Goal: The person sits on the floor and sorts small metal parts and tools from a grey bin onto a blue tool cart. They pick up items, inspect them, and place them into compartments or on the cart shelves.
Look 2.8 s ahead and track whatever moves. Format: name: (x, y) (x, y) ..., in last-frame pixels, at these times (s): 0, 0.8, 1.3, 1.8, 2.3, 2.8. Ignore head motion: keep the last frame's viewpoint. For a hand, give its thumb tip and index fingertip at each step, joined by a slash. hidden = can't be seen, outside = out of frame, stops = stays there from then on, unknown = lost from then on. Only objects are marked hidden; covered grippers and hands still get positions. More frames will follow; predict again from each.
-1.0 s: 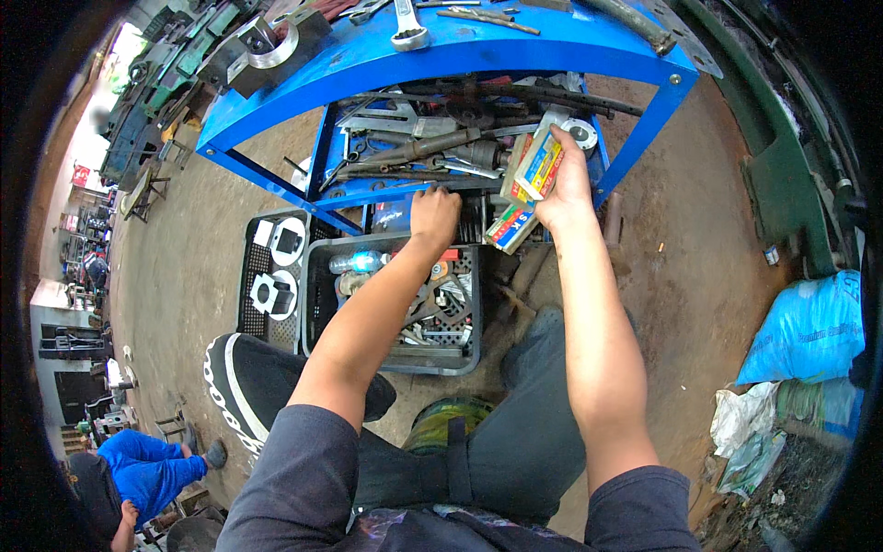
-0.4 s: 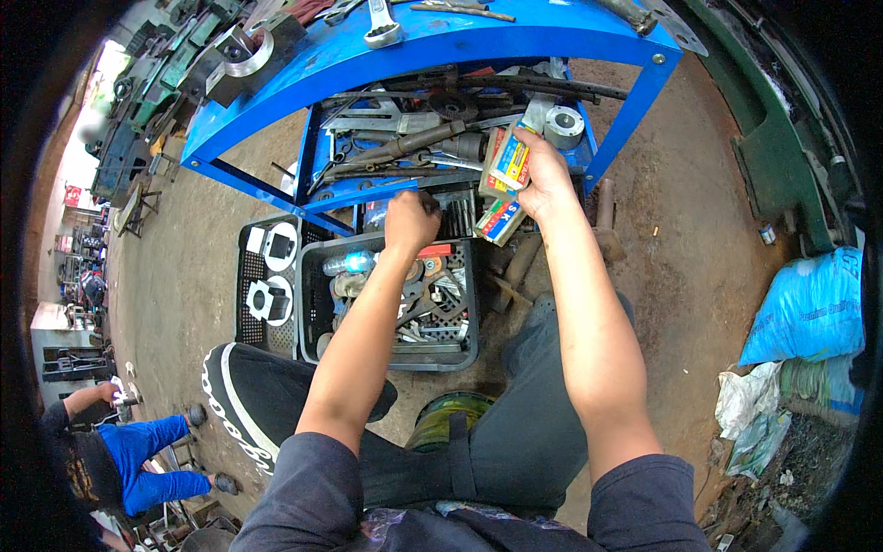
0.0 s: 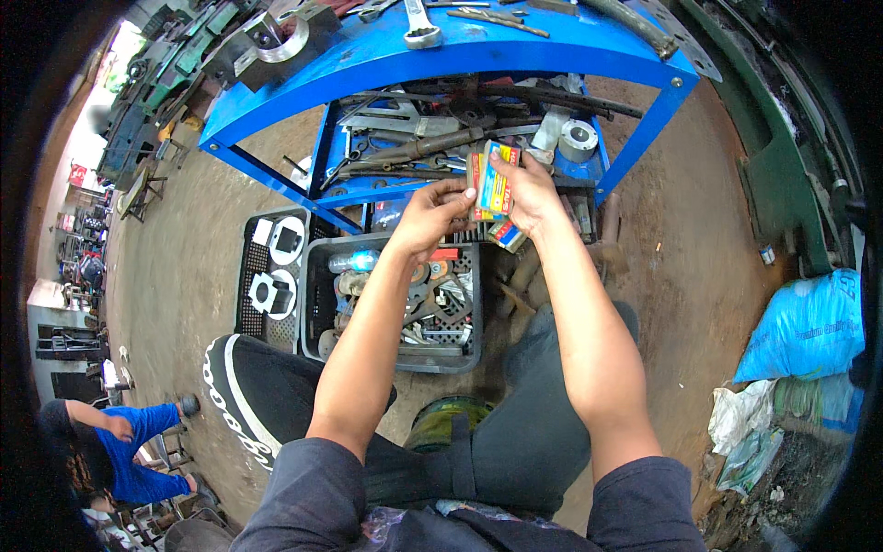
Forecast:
worn brownish small cardboard box: (476, 185) (451, 199) (451, 207) (445, 206) (444, 206) (438, 204)
left hand: (475, 191)/(476, 187) (449, 207)/(433, 203) (455, 221)/(438, 211) (452, 224)/(433, 218) (450, 219)/(436, 218) (440, 219)/(426, 216)
right hand: (491, 152)/(492, 152) (504, 170)/(516, 162) (499, 167)/(512, 157) stops

